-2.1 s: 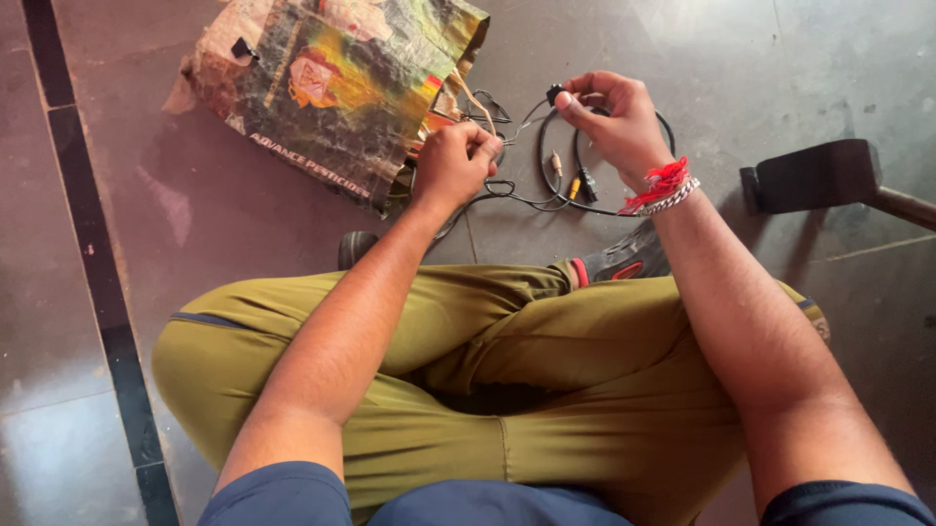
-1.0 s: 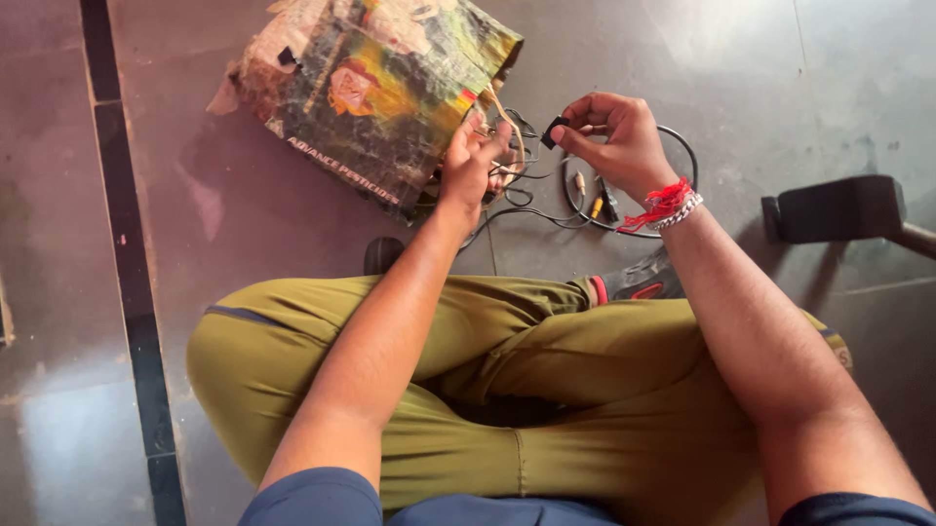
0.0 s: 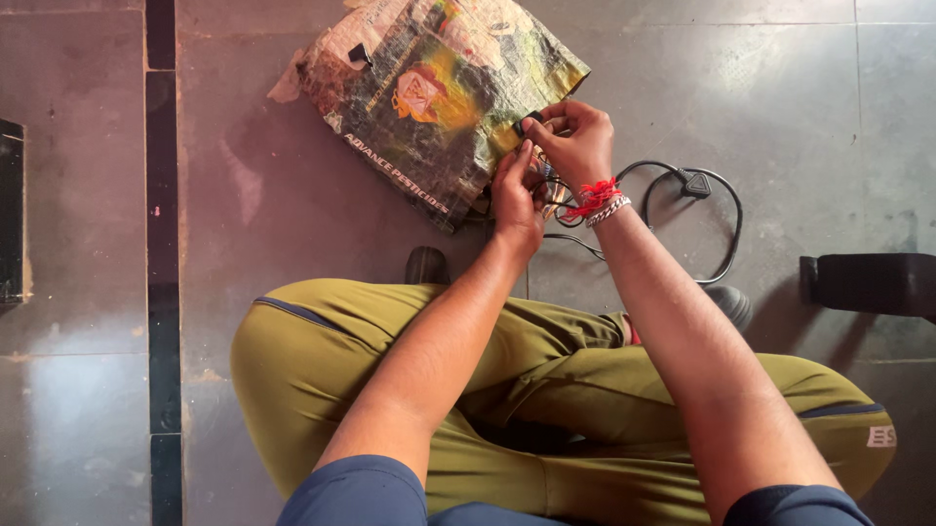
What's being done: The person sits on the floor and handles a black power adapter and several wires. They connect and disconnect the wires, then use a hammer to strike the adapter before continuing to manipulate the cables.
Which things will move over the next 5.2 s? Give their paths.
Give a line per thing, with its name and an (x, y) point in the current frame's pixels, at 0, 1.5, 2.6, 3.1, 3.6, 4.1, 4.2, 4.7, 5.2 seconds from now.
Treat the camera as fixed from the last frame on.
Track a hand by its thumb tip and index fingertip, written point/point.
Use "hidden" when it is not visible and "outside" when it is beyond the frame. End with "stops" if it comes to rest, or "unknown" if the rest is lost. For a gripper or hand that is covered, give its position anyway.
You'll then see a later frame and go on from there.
thin black wire: (553, 187) (588, 191) (612, 192) (631, 199) (627, 178) (628, 163) (627, 165) (627, 174) (630, 182)
left hand: (524, 144)/(527, 147) (583, 163)/(588, 140) (614, 180)/(614, 161) (639, 221)/(630, 192) (623, 195)/(617, 185) (605, 167)/(605, 167) (610, 171)/(606, 169) (621, 187)/(615, 174) (623, 189)/(627, 177)
right hand: (526, 121)/(539, 120) (641, 202)/(643, 175) (628, 207)/(629, 195) (666, 168)/(660, 166) (680, 161)/(674, 155) (660, 188)/(657, 177) (663, 190)/(654, 178) (649, 185)/(643, 157) (641, 189)/(637, 180)

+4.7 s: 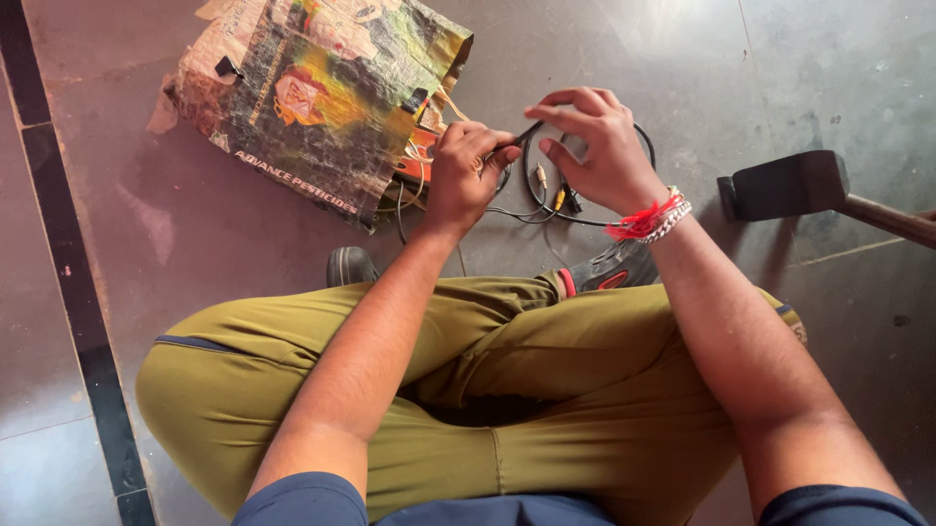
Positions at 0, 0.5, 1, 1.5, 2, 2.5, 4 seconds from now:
left hand: (520, 151)/(512, 139) (519, 153)/(520, 140) (520, 164)/(509, 165) (511, 150)/(503, 152) (502, 139)/(513, 132) (525, 159)/(524, 143) (521, 163)/(523, 145)
right hand: (545, 143)/(530, 117) (541, 149)/(534, 141) (540, 158)/(530, 151) (537, 156)/(529, 150) (542, 146)/(538, 137) (542, 145)/(538, 136) (542, 154)/(541, 150)

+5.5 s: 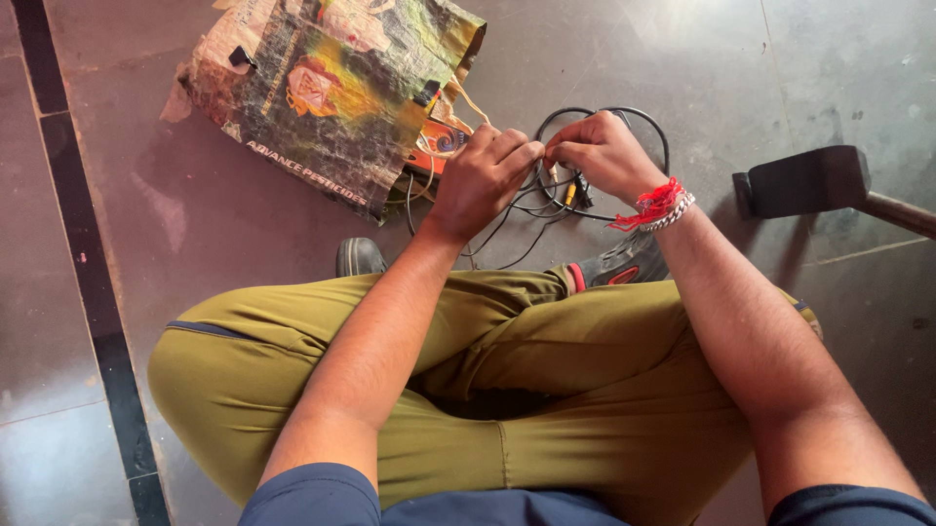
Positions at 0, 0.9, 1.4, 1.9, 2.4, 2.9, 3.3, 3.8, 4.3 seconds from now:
thin black wire: (543, 155) (534, 146) (528, 149) (529, 149) (517, 149) (534, 139) stops
left hand: (528, 169)/(537, 146) (532, 154)/(524, 149) (522, 132)/(515, 138) (523, 136)/(516, 138) (503, 114)/(508, 109) (531, 147)/(530, 126) (534, 156)/(530, 135) (522, 158)/(527, 139) (528, 154)/(533, 131)
right hand: (557, 152)/(550, 165) (549, 150)/(544, 139) (546, 144)/(540, 138) (546, 150)/(538, 143) (549, 141)/(545, 134) (551, 138)/(547, 129) (550, 137)/(546, 128) (549, 147)/(546, 139) (551, 144)/(547, 136)

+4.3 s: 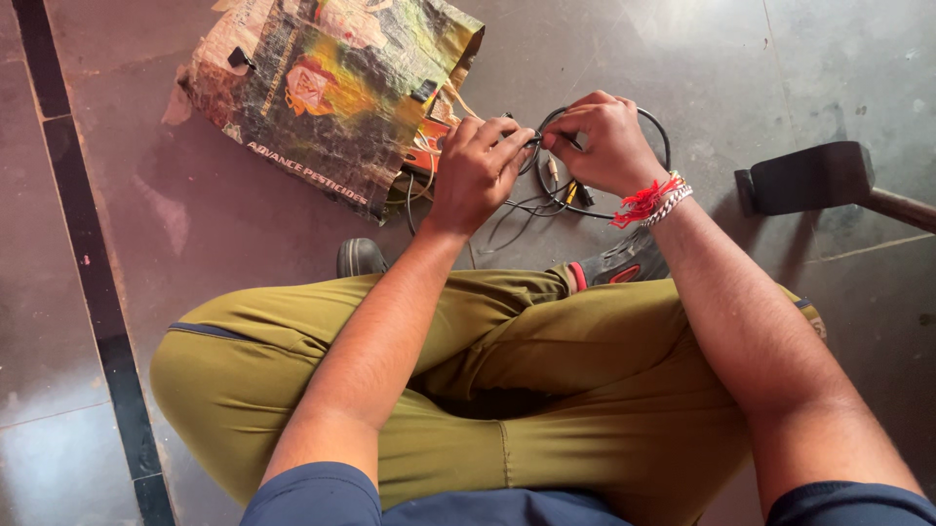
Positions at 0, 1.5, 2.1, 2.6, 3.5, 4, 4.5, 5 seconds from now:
thin black wire: (535, 142) (522, 150) (524, 150) (513, 148) (506, 135) (508, 147) (514, 128) (521, 136)
piece of black tape: hidden (511, 147) (515, 153) (511, 132) (521, 122) (520, 136) (532, 137) (534, 139)
left hand: (527, 153)/(531, 130) (506, 129)/(503, 132) (503, 147)/(504, 122) (485, 109)/(483, 100) (513, 141)/(504, 89) (518, 151)/(522, 115) (525, 146)/(524, 140) (528, 150)/(527, 152)
right hand: (549, 144)/(545, 135) (546, 155)/(533, 151) (542, 158)/(529, 152) (545, 139)/(541, 134) (548, 148)/(539, 145) (550, 160)/(541, 159) (556, 141)/(544, 139) (552, 130)/(549, 125)

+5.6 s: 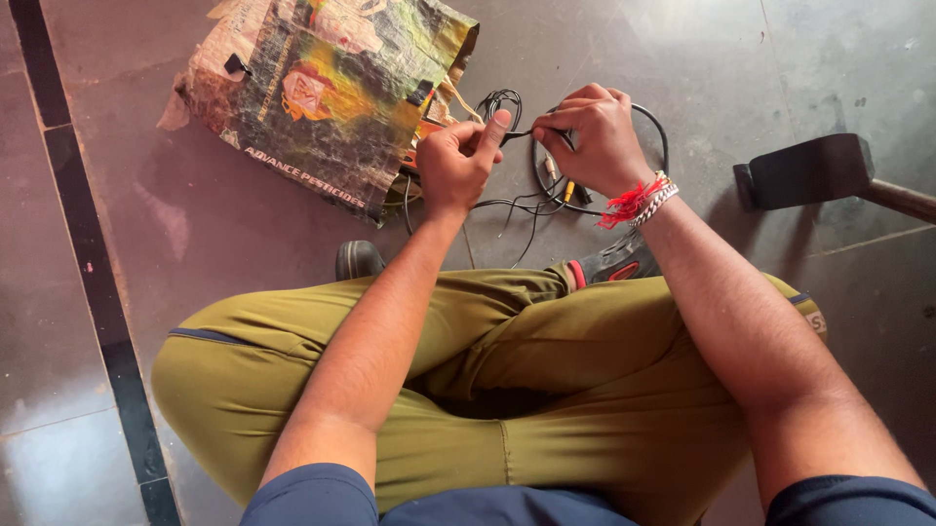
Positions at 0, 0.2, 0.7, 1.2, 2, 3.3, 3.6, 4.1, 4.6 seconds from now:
thin black wire: (515, 131) (510, 126) (525, 133) (524, 139) (504, 165) (516, 167) stops
piece of black tape: (510, 137) (515, 139) (523, 138) (518, 134) (489, 125) (356, 82) hidden hidden hidden
left hand: (504, 116)/(495, 149) (491, 109)/(487, 131) (516, 148)/(523, 125) (511, 136)/(507, 123) (485, 123)/(486, 121) (353, 86)/(348, 81) (389, 103)/(382, 102) (394, 119)/(396, 110) (394, 117)/(394, 105)
right hand: (541, 136)/(538, 130) (548, 128)/(544, 126) (545, 136)/(540, 129) (536, 144)/(534, 137) (544, 157)/(527, 154) (560, 157)/(545, 153) stops

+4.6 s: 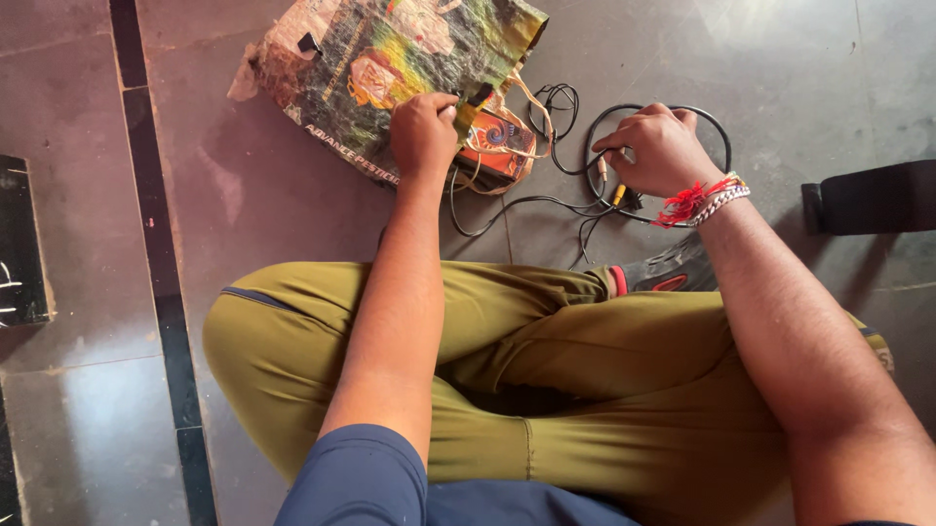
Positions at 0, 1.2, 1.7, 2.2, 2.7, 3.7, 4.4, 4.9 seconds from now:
thin black wire: (567, 169) (567, 170) (567, 171) (565, 172) (567, 172) (570, 170) (593, 148) (601, 103)
left hand: (452, 108)/(452, 96) (445, 108)/(444, 100) (451, 111)/(439, 111) (441, 113)/(448, 105) (448, 110)/(446, 107) (431, 98)/(422, 91) (570, 142)/(572, 130) (587, 119)/(584, 113)
right hand: (616, 160)/(599, 154) (615, 162)/(600, 154) (616, 163)/(601, 156) (616, 162)/(599, 156) (616, 164)/(600, 157) (620, 159)/(604, 156) (654, 111)/(637, 106) (631, 111)/(628, 92)

